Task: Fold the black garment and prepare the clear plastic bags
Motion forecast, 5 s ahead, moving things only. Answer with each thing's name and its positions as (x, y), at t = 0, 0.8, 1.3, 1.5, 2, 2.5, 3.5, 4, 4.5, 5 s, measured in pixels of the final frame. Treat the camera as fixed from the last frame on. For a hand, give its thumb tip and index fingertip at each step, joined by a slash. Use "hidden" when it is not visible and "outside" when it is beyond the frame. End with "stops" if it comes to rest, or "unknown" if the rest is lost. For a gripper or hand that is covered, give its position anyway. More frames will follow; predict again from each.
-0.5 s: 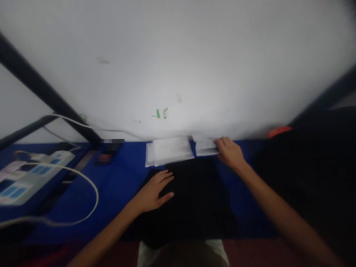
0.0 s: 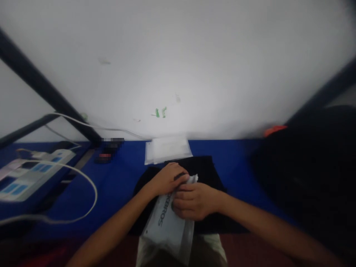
black garment: (200, 194) (200, 194) (200, 194) (200, 194) (200, 194) (200, 194) (200, 194) (181, 194) (183, 199) (183, 201)
clear plastic zip bag with logo: (170, 218) (175, 207) (176, 203) (172, 200) (172, 198) (171, 201) (184, 170) (172, 157) (175, 148) (171, 148)
left hand: (186, 175)/(188, 176) (181, 172)/(177, 176) (185, 167)/(182, 172) (182, 165)/(178, 171) (180, 163)/(176, 170) (182, 165)/(179, 171) (173, 156)/(172, 153) (168, 155)/(166, 151) (180, 147)/(179, 139) (198, 182)/(206, 164)
right hand: (180, 212)/(179, 213) (190, 175)/(186, 175) (190, 182)/(188, 184) (192, 211)/(197, 213) (195, 205)/(189, 207) (182, 195)/(181, 196) (195, 159)/(193, 162) (203, 167)/(192, 162) (202, 180)/(194, 179) (209, 180)/(199, 176)

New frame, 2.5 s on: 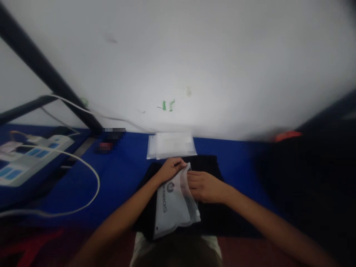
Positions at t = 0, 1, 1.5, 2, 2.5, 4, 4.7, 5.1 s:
black garment: (201, 208) (201, 208) (186, 195) (185, 199) (183, 201) (182, 197) (184, 199) (185, 199)
clear plastic zip bag with logo: (175, 200) (191, 169) (177, 154) (180, 145) (177, 145) stops
left hand: (188, 164)/(184, 170) (180, 154)/(177, 150) (174, 152)/(171, 147) (187, 144)/(185, 135) (204, 183)/(213, 166) (147, 189)/(153, 181) (164, 207)/(162, 195) (160, 207)/(163, 193)
right hand: (188, 195)/(186, 196) (204, 160)/(200, 162) (213, 170)/(203, 164) (209, 181)/(200, 180) (215, 181)/(205, 176) (223, 189)/(213, 185) (218, 200)/(212, 191) (221, 193)/(218, 193)

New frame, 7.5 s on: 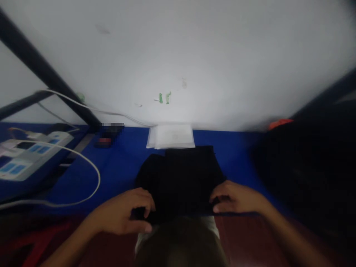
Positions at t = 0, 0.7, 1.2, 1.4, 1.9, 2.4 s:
left hand: (152, 222)/(148, 215) (156, 167)/(153, 167) (154, 162)/(153, 163) (155, 159)/(154, 160) (181, 178)/(180, 157) (188, 160)/(186, 145)
right hand: (215, 210)/(211, 204) (194, 183)/(198, 162) (209, 149)/(206, 148) (207, 148)/(206, 139) (185, 178)/(187, 158) (183, 166)/(185, 148)

